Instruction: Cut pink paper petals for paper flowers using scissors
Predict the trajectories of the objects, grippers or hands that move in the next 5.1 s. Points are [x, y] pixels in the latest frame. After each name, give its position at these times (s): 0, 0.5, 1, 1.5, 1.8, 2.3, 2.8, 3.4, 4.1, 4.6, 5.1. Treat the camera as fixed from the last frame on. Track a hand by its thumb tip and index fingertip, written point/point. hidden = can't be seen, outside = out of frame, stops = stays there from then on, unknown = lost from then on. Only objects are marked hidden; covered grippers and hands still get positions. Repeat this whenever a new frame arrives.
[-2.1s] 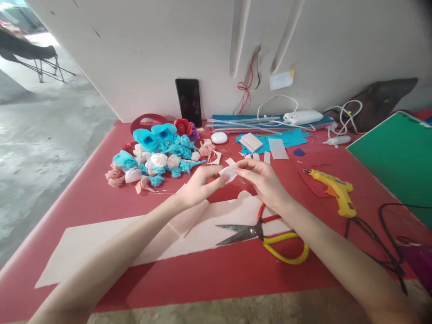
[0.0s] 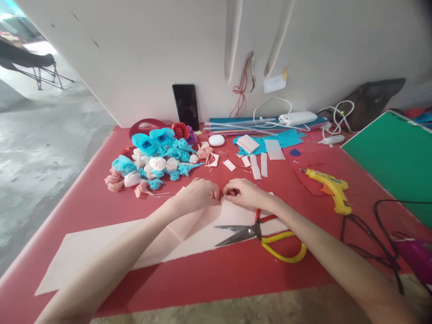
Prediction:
folded pink paper square: [186, 221] [186, 221] [186, 221] [183, 204] [206, 214] [266, 188] [257, 169] [264, 177] [252, 157] [245, 205] [247, 204]
left hand: [217, 202]/[216, 204] [220, 206]/[216, 206] [210, 189]/[203, 198] [183, 221]/[197, 208] [201, 210]/[213, 205] [244, 185]/[248, 193] [236, 175]/[241, 184] [238, 183]/[234, 204] [221, 162]/[235, 172] [232, 190]/[250, 185] [233, 190]/[248, 180]
right hand: [226, 196]/[228, 198] [228, 186]/[222, 181] [231, 203]/[225, 210] [234, 204]/[225, 209] [240, 196]/[232, 191] [263, 175]/[263, 176] [265, 181]/[263, 181] [273, 172]/[267, 173] [266, 175]/[268, 183] [256, 191]/[257, 166] [247, 207]/[239, 187]

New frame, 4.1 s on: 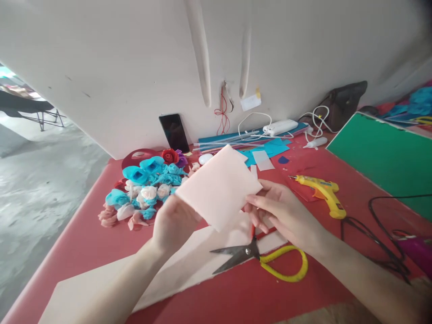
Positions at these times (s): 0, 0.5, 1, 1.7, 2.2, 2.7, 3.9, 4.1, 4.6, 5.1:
folded pink paper square: [219, 189] [221, 235] [222, 234] [214, 200] [220, 193] [204, 186] [159, 166] [169, 171] [169, 176] [166, 175]
scissors with yellow and red handles: [254, 249] [254, 249] [254, 249] [254, 249] [254, 249] [253, 249] [237, 202] [236, 202] [235, 203] [233, 204]
left hand: [199, 192]/[216, 197] [216, 216]/[232, 209] [217, 215]/[230, 204] [217, 204]/[224, 206] [220, 202]/[229, 212] [207, 193]/[219, 204] [176, 176]/[191, 187] [184, 181]/[199, 196] [187, 184]/[204, 192] [184, 183]/[203, 190]
right hand: [244, 198]/[248, 205] [239, 214]/[237, 187] [228, 234]/[222, 211] [237, 223]/[224, 196] [240, 192]/[240, 201] [288, 254]/[250, 241] [234, 216]/[220, 203] [234, 219]/[219, 206] [224, 211]/[221, 211] [222, 214]/[221, 213]

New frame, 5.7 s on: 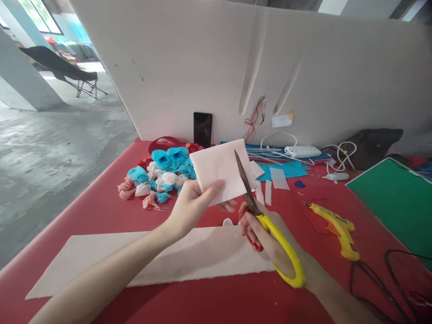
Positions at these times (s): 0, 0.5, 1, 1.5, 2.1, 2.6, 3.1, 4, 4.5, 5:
folded pink paper square: [222, 172] [221, 174] [228, 180] [230, 183] [231, 189] [211, 166] [215, 171] [217, 173] [212, 168] [214, 169]
scissors with yellow and red handles: [255, 211] [254, 210] [257, 212] [257, 210] [258, 196] [256, 203] [254, 210] stops
left hand: [226, 182]/[237, 197] [227, 184]/[237, 200] [231, 191]/[238, 215] [233, 192]/[237, 216] [235, 195]/[238, 213] [219, 172]/[227, 177] [223, 176]/[231, 181] [224, 180]/[232, 183] [219, 175]/[228, 176] [221, 176]/[230, 177]
right hand: [244, 212]/[242, 218] [241, 216]/[246, 231] [244, 214]/[240, 224] [244, 213]/[247, 231] [248, 201]/[249, 217] unknown

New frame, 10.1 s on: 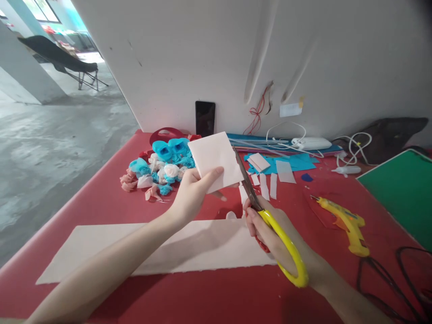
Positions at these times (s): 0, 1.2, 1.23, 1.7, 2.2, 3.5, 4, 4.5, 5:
folded pink paper square: [216, 162] [222, 168] [222, 168] [223, 168] [222, 168] [232, 178] [232, 179] [229, 174] [241, 190]
scissors with yellow and red handles: [257, 206] [258, 206] [258, 206] [258, 206] [257, 205] hidden [263, 202] [271, 180] [289, 184]
left hand: [224, 168]/[231, 168] [229, 175]/[238, 182] [229, 175]/[239, 182] [232, 175]/[239, 180] [231, 175]/[238, 180] [238, 187]/[239, 209] [239, 188]/[239, 206] [239, 183]/[245, 191] [244, 193]/[242, 219]

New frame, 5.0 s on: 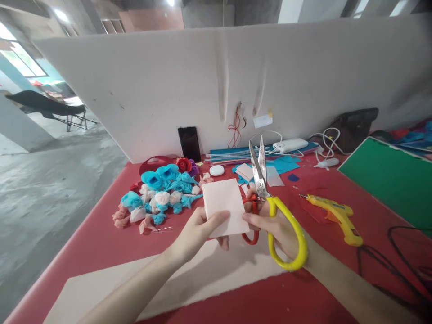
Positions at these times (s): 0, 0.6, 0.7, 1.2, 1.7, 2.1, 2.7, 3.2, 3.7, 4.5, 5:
folded pink paper square: [225, 208] [227, 208] [224, 207] [234, 217] [205, 195] [212, 201] [211, 199] [211, 193] [203, 182] [210, 189] [206, 182]
scissors with yellow and red handles: [263, 194] [275, 201] [271, 200] [273, 200] [254, 217] [251, 223] [251, 223] [256, 221] [255, 217] [259, 214] [258, 214]
left hand: [228, 211]/[231, 236] [231, 221]/[235, 239] [229, 220]/[232, 239] [243, 231]/[250, 246] [221, 205]/[225, 213] [226, 211]/[229, 226] [226, 211]/[226, 227] [221, 208]/[222, 223] [208, 196]/[210, 219] [213, 203]/[212, 228] [200, 190]/[201, 210]
right hand: [242, 211]/[246, 204] [245, 215]/[251, 217] [246, 214]/[252, 219] [246, 219]/[250, 210] [242, 224]/[235, 215] [239, 229]/[238, 231] [237, 226]/[237, 232] [242, 223]/[242, 232] [242, 223]/[241, 232] [246, 217]/[246, 227] [243, 216]/[251, 238]

